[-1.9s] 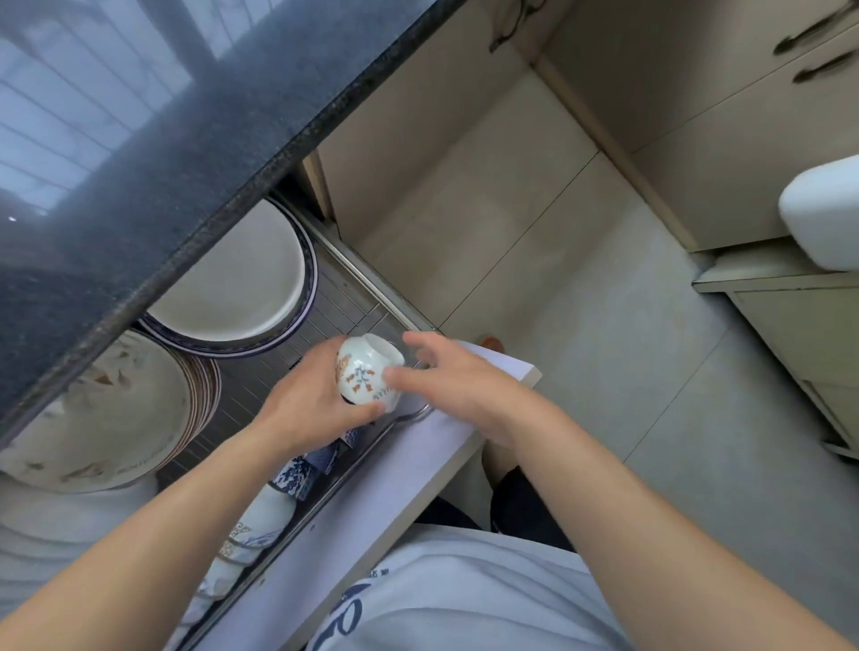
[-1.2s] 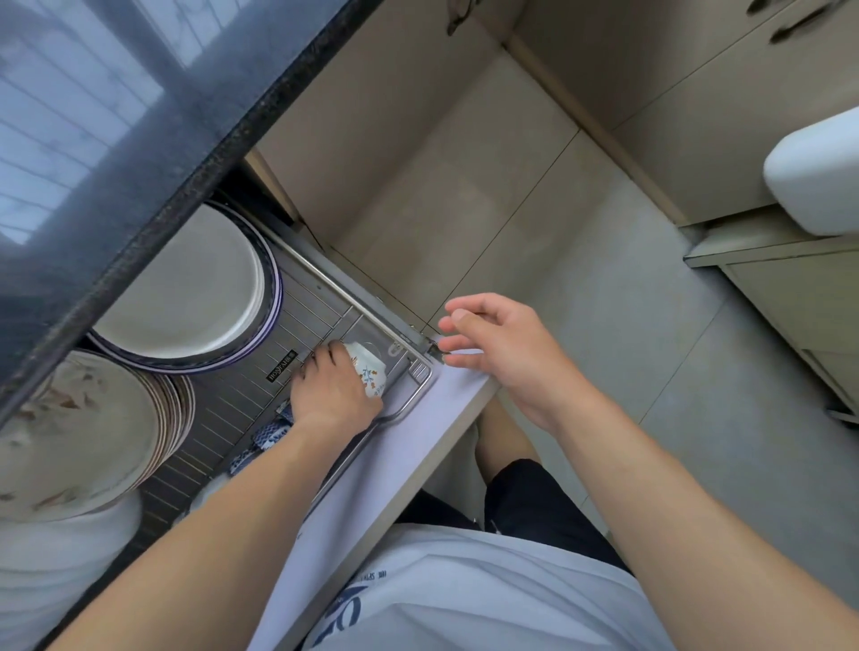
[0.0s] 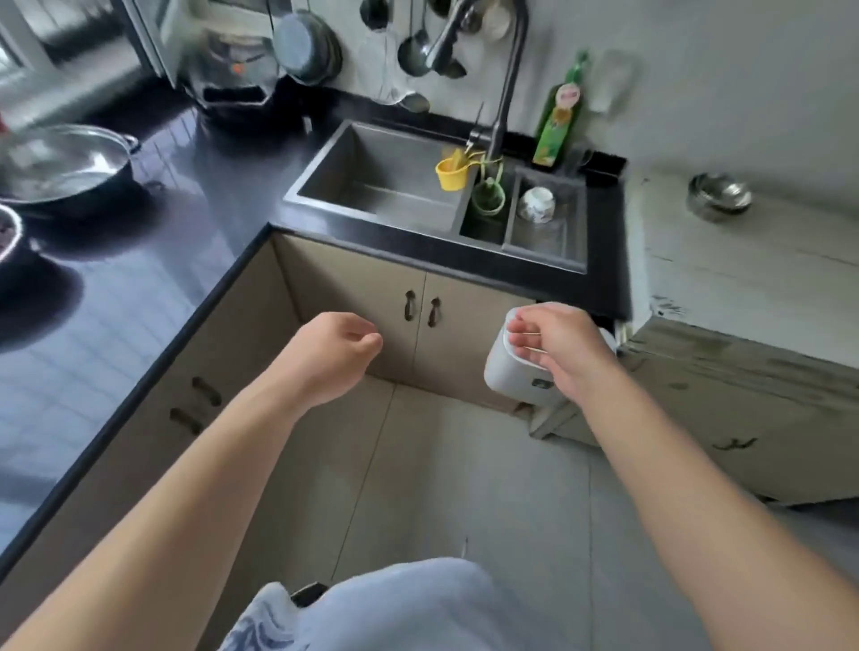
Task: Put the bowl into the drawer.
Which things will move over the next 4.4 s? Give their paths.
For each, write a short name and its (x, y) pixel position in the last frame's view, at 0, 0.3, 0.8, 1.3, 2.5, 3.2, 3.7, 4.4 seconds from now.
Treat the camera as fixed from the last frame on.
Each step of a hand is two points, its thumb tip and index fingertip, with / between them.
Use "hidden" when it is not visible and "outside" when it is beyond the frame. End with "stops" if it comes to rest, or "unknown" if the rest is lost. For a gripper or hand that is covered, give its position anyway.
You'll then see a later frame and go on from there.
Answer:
white floral bowl: (537, 204) (537, 204) (537, 204) (537, 204) (444, 209) (315, 389) (317, 528) outside
left hand: (376, 334)/(384, 331) (379, 263)/(383, 272) (405, 213)/(398, 225) (426, 223)/(414, 211) (430, 211)/(404, 187) (345, 409)/(287, 350) (352, 558)/(285, 483) outside
right hand: (517, 319)/(512, 318) (471, 258)/(463, 263) (505, 246)/(500, 251) (533, 205)/(537, 204) (462, 185)/(439, 200) (330, 353)/(319, 366) (320, 539)/(323, 498) outside

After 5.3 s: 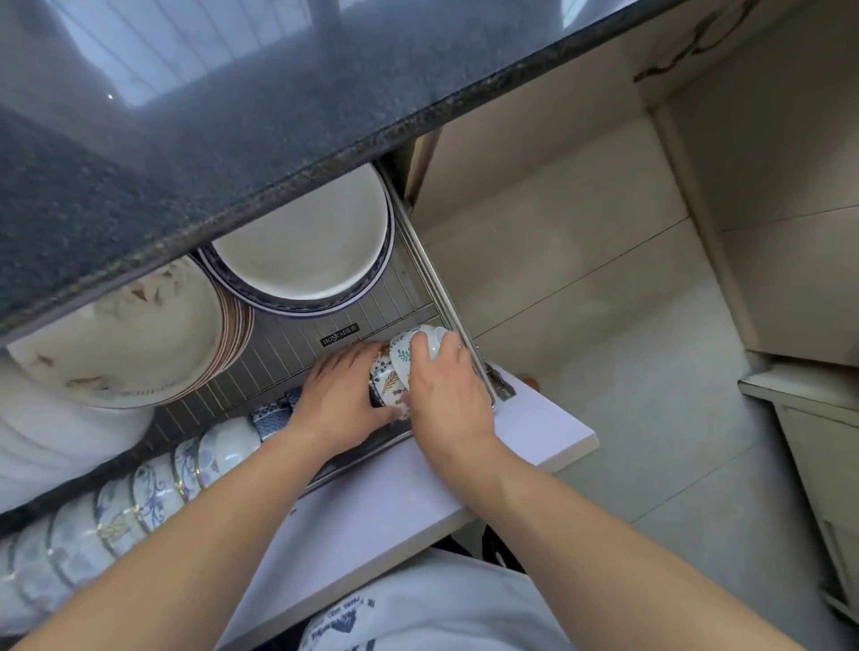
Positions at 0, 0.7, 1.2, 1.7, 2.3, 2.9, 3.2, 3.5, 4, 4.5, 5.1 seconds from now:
white floral bowl: (385, 378) (386, 376) (392, 377) (394, 384) (396, 375) (399, 365) (328, 365) (318, 361) (317, 363) (353, 379) (467, 362)
white floral bowl: (419, 356) (422, 357) (426, 356) (414, 357) (407, 369) (512, 343) (408, 386) (409, 381) (411, 375) (421, 372) (437, 366)
left hand: (406, 412)/(388, 348) (405, 411)/(386, 346) (419, 410)/(389, 344) (420, 417)/(383, 344) (412, 414)/(392, 345) (423, 406)/(387, 336) (362, 399)/(314, 347) (352, 391)/(299, 343) (350, 395)/(290, 338) (384, 424)/(327, 323) (401, 415)/(378, 346)
right hand: (413, 406)/(422, 352) (412, 405)/(424, 341) (429, 408)/(417, 328) (413, 392)/(389, 329) (426, 417)/(395, 329) (494, 405)/(519, 279) (436, 419)/(387, 339) (412, 387)/(382, 336) (419, 373)/(397, 330) (410, 414)/(383, 313) (458, 420)/(459, 304)

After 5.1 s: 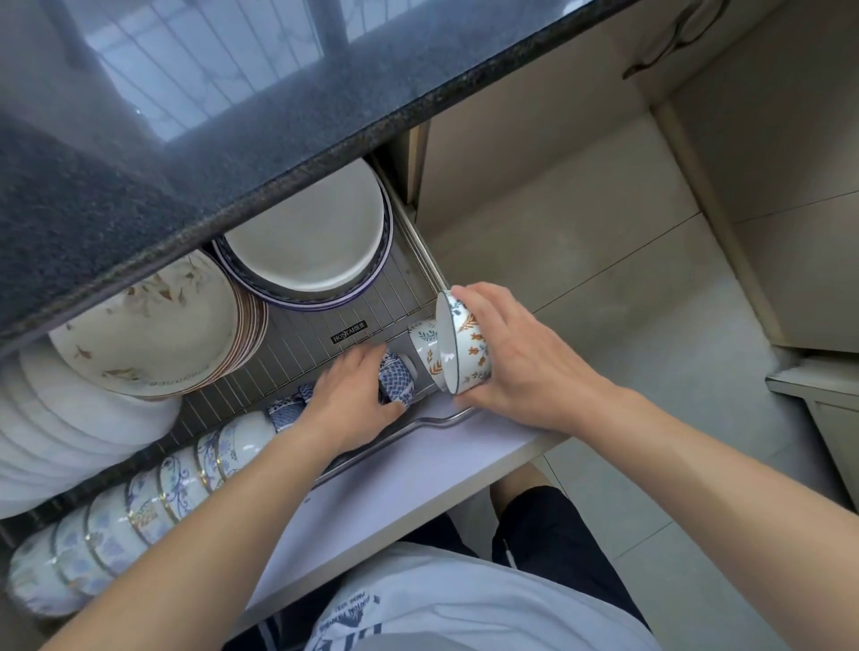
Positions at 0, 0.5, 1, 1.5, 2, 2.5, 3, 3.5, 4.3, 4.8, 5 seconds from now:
white floral bowl: (463, 342) (375, 382) (382, 380) (390, 376) (397, 372) (405, 367) (402, 373) (414, 368) stops
pull-out dish rack drawer: (242, 392) (242, 392) (242, 392) (242, 392) (242, 392) (242, 392) (242, 392) (242, 392) (242, 392) (242, 392) (204, 413)
left hand: (406, 402)/(383, 338) (384, 410)/(367, 362) (381, 419)/(349, 348) (377, 412)/(348, 346) (380, 416)/(348, 343) (379, 415)/(355, 348) (386, 407)/(360, 344) (375, 412)/(354, 376) (439, 507)/(439, 523) (434, 551)/(414, 556) (441, 556)/(396, 532)
right hand: (457, 399)/(453, 287) (397, 396)/(362, 347) (385, 400)/(373, 337) (375, 396)/(370, 335) (408, 382)/(390, 333) (431, 377)/(400, 329) (423, 394)/(389, 316) (481, 378)/(474, 363) (604, 436)/(587, 399) (623, 446)/(609, 434) (615, 447)/(605, 430)

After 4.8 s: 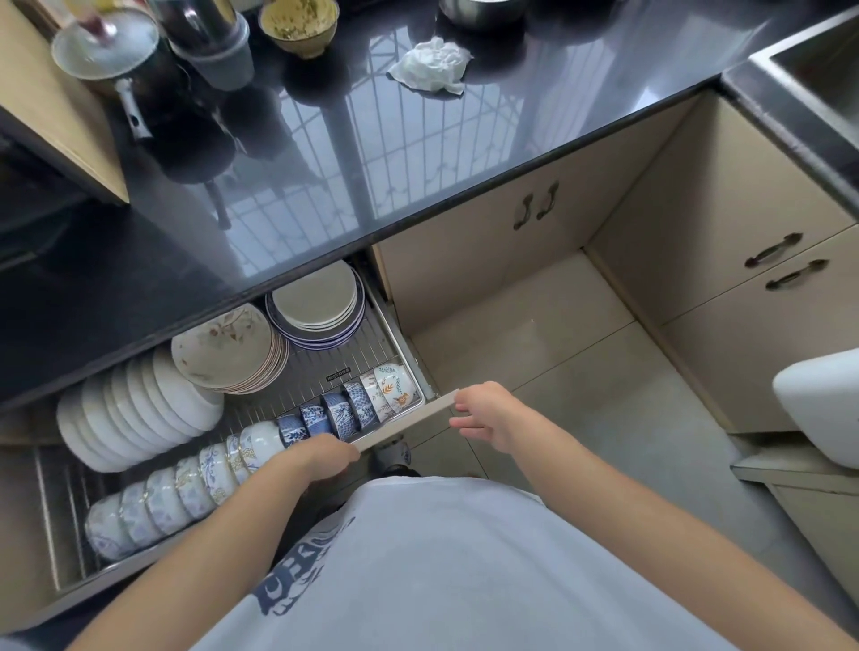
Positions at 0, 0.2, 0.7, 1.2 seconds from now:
pull-out dish rack drawer: (235, 416) (236, 416) (232, 405) (217, 368)
left hand: (351, 452)/(343, 467) (354, 452)/(335, 453) (336, 446)/(331, 450) (307, 380)/(306, 392)
right hand: (461, 396)/(459, 396) (457, 397)/(458, 394) (441, 388)/(444, 383) (412, 344)/(431, 335)

